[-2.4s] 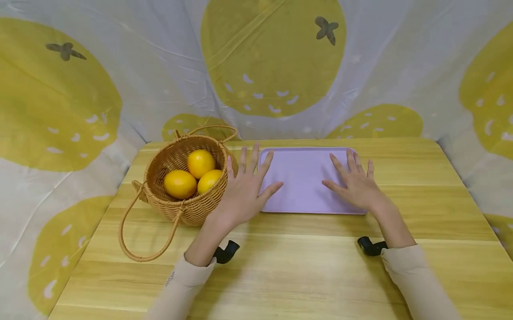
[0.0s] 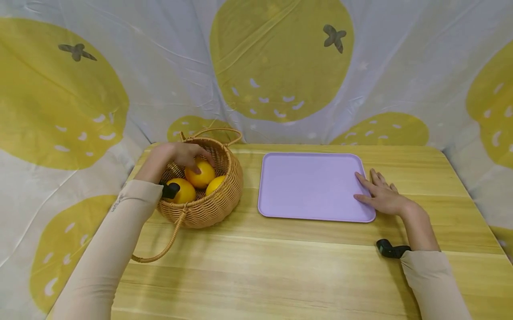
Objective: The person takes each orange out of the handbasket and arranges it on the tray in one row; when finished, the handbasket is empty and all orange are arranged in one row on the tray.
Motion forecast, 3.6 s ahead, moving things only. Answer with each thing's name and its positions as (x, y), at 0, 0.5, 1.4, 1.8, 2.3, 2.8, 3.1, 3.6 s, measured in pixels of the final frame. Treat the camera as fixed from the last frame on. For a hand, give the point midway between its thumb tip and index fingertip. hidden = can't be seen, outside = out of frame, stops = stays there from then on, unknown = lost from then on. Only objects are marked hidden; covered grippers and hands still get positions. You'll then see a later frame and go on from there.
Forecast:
orange: (200, 174) (200, 176) (199, 174) (199, 174) (201, 170) (197, 163) (200, 154) (237, 136)
left hand: (201, 170) (203, 174) (200, 171) (201, 171) (203, 168) (198, 160) (200, 149) (236, 132)

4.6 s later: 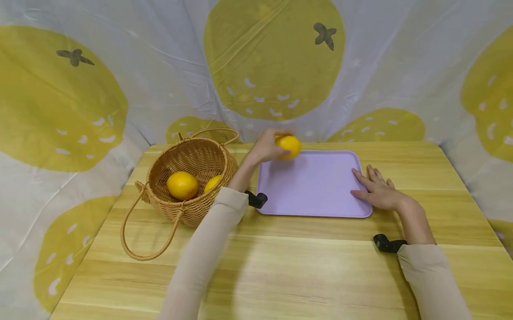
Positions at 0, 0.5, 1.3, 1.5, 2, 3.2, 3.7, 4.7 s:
orange: (288, 147) (279, 156) (274, 158) (274, 158) (272, 155) (270, 153) (270, 153) (277, 155)
left hand: (287, 143) (277, 152) (273, 154) (272, 154) (271, 150) (268, 148) (267, 147) (276, 126)

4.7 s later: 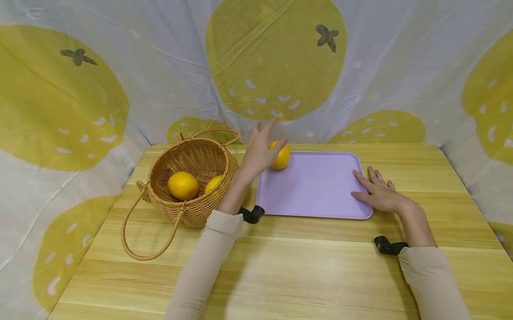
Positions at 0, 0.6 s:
orange: (278, 156) (289, 156)
left hand: (278, 127) (250, 108)

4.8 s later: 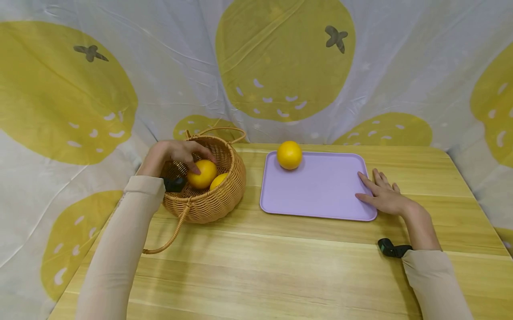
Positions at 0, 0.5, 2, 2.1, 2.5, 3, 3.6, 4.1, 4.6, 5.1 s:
orange: (202, 174) (204, 173) (208, 171) (208, 171) (209, 170) (208, 171) (208, 168) (205, 163) (198, 148) (239, 119)
left hand: (203, 168) (203, 167) (206, 166) (206, 166) (208, 167) (209, 170) (209, 167) (208, 163) (201, 145) (245, 117)

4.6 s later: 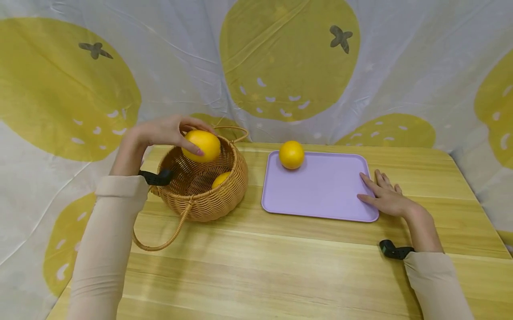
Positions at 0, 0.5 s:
orange: (201, 147) (243, 118)
left hand: (204, 143) (248, 116)

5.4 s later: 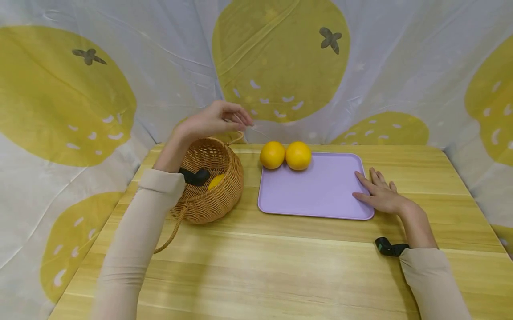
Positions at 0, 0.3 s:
left hand: (242, 126) (208, 144)

